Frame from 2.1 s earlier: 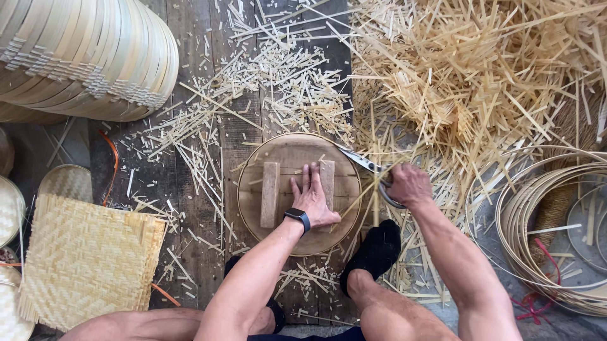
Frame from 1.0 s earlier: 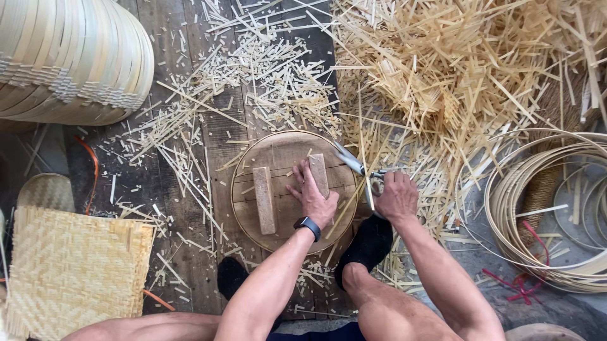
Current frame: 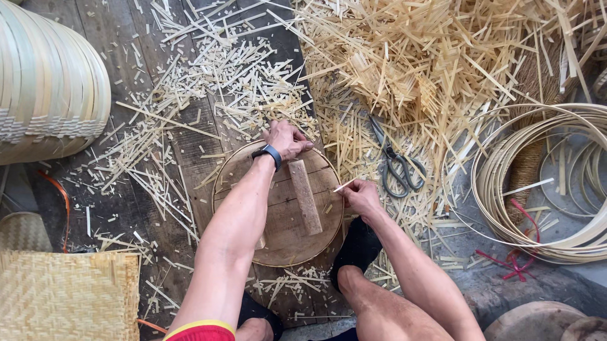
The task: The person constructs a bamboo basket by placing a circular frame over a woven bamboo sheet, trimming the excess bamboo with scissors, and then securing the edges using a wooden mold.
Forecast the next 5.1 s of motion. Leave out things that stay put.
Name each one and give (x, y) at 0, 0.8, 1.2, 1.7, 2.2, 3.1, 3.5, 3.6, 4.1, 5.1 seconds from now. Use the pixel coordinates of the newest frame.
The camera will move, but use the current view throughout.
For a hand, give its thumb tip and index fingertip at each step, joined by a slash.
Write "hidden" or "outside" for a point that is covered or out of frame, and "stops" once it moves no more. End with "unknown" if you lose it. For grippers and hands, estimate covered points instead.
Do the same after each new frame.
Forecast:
round wooden mold with two handles: (278, 204) (273, 207) (265, 215) (259, 202) (263, 189) (266, 203) (271, 236) (282, 236) (340, 285) (355, 200)
round woven bamboo tray: (278, 204) (275, 204) (274, 207) (273, 189) (273, 180) (274, 187) (247, 178) (257, 177) (277, 185) (280, 167)
left hand: (313, 148)/(304, 143) (225, 173)/(218, 170) (211, 206)/(209, 210) (220, 220)/(215, 223) (243, 233)/(238, 232) (236, 219)/(237, 220) (234, 242)/(210, 223) (228, 233)/(211, 200) (231, 210)/(225, 168) (195, 137)/(204, 150)
right hand: (340, 187)/(341, 190) (363, 182)/(362, 184) (330, 210)/(335, 201) (331, 191)/(335, 181) (333, 191)/(334, 189) (307, 191)/(314, 176) (268, 194)/(277, 166) (273, 197)/(280, 167) (366, 220)/(350, 195) (377, 194)/(357, 190)

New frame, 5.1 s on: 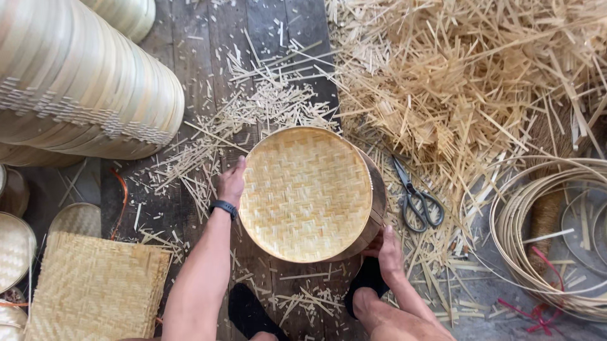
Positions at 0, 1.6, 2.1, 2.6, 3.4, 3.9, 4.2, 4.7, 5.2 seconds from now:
round wooden mold with two handles: (376, 210) (299, 212) (297, 205) (296, 205) (252, 205) stops
round woven bamboo tray: (304, 194) outside outside outside hidden hidden hidden hidden hidden
square woven bamboo sheet: (98, 289) (98, 289) (98, 289) (98, 289) (38, 337) (22, 325) (47, 308) stops
stack of woven bamboo sheets: (98, 291) (98, 291) (98, 291) (98, 291) (47, 333) (40, 310) (63, 294) (86, 273) (86, 273)
left hand: (241, 157)/(243, 170) outside outside outside (139, 312)/(118, 306) (142, 260)/(118, 258) (164, 272)/(124, 269) (161, 277)/(124, 275) (161, 284)/(145, 280)
right hand: (390, 226)/(372, 223) (367, 233)/(370, 230) (370, 229)/(371, 226) (369, 222)/(370, 221) (331, 237)/(330, 235) (331, 224)/(329, 225) (336, 225)/(331, 223) (338, 223)/(334, 222) (342, 222)/(337, 221)

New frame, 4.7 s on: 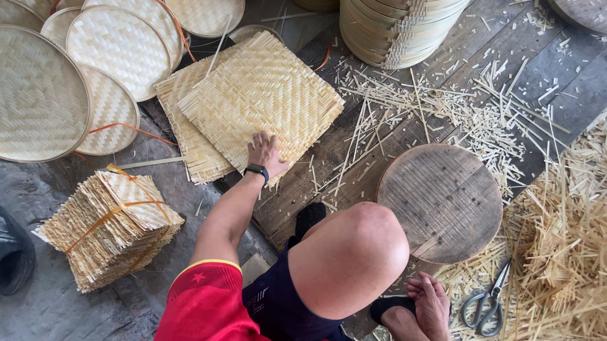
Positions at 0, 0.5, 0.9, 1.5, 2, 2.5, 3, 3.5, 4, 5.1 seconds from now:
square woven bamboo sheet: (261, 104) (260, 106) (269, 77) (447, 209) (414, 212) (428, 200) (459, 226) (453, 226) (413, 203) (392, 194)
left hand: (284, 162)/(270, 134) (280, 165)/(274, 151) (269, 105)/(265, 104) (488, 263)/(469, 261) (368, 177)/(357, 165) (378, 174)/(372, 171) (431, 240)/(433, 234) (421, 232)/(425, 229) (368, 175)/(361, 165) (368, 170)/(357, 156)
right hand: (427, 276)/(419, 271) (427, 279)/(420, 273) (424, 281)/(417, 275) (467, 292)/(443, 276) (437, 274)/(436, 272) (406, 221)/(425, 205) (401, 225)/(417, 210) (402, 228)/(416, 214) (402, 222)/(420, 204) outside

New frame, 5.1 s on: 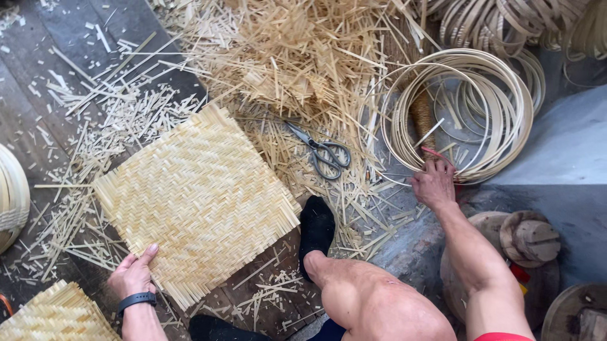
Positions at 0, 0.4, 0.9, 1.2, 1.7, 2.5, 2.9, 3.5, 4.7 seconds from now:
thin bamboo hoop: hidden (452, 122) (372, 69) (325, 265) (308, 340) (184, 240) (188, 249) (186, 237) (193, 205)
left hand: (155, 248)/(137, 255) (150, 240)/(105, 246) (238, 170)/(262, 163) (213, 224)/(243, 214) (131, 285)/(195, 306) outside/(53, 298) outside/(30, 333) (37, 275)/(71, 281) (143, 254)/(130, 248)
right hand: (407, 181)/(415, 176) (424, 184)/(425, 180) (401, 204)/(388, 197) (296, 311)/(272, 268) (197, 287)/(223, 253) (292, 134)/(276, 158) (286, 122)/(285, 151) (268, 147)/(254, 159) (251, 177)/(250, 162)

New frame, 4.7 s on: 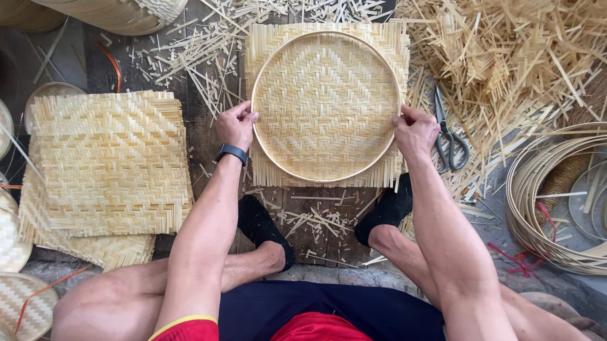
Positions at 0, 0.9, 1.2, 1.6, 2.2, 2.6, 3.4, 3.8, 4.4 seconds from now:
thin bamboo hoop: (326, 106) (328, 107) (329, 107) (328, 107) (331, 113) (341, 102) (330, 100) stops
left hand: (255, 115)/(249, 102) (263, 110)/(256, 107) (264, 107)/(259, 105) (265, 99)/(256, 87) (341, 38)/(339, 37) (354, 31)/(347, 27) (349, 21)/(336, 30) (345, 22)/(334, 28) (348, 22)/(342, 28)
right hand: (396, 119)/(404, 105) (398, 121)/(406, 114) (397, 120)/(404, 113) (383, 120)/(400, 102) (301, 183)/(312, 146) (309, 157)/(317, 136) (370, 27)/(368, 35) (400, 49)/(389, 80) (409, 42)/(395, 69)

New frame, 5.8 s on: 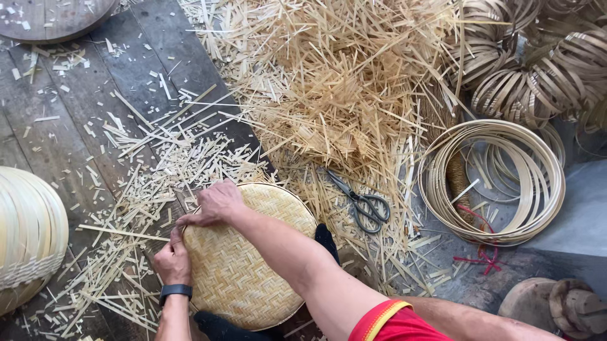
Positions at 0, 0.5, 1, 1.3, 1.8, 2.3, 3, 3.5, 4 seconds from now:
round wooden mold with two handles: hidden hidden hidden hidden (268, 255) (268, 271) (261, 283) (271, 279) (267, 279)
metal scissors: (358, 200) (358, 200) (358, 200) (358, 200) (358, 200) (358, 200) (358, 200) (358, 200) (345, 209)
square woven bamboo sheet: (249, 256) (242, 239) (250, 251) (258, 259) (191, 256) (333, 306) (267, 208) (276, 209) (275, 207)
thin bamboo hoop: (249, 257) (242, 240) (250, 252) (258, 260) (268, 255) (268, 271) (261, 283) (271, 279) (267, 279)
left hand: (175, 228)/(182, 245) (170, 260)/(173, 264) (179, 288)/(178, 291) (179, 280)/(194, 283) (181, 289)/(200, 275) (250, 282)/(211, 298) (248, 300)/(208, 287) (255, 294)/(223, 276) (305, 251)/(256, 248)
right hand: (180, 226)/(211, 213) (373, 206)/(377, 191) (342, 256)/(345, 247) (313, 210)/(311, 219) (332, 201)/(316, 209) (299, 240)/(305, 214) (277, 267)/(261, 236) (289, 254)/(282, 230) (357, 236)/(361, 220)

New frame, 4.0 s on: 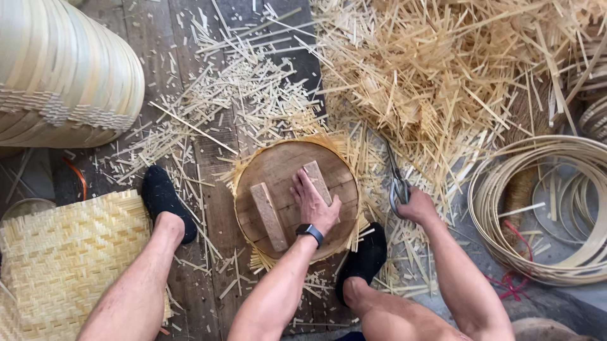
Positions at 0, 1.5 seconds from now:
metal scissors: (397, 180) (370, 179)
square woven bamboo sheet: (332, 142) (336, 259)
left hand: (341, 195)/(299, 170) (335, 214)/(312, 173)
right hand: (397, 210)/(409, 198) (373, 174)/(384, 170)

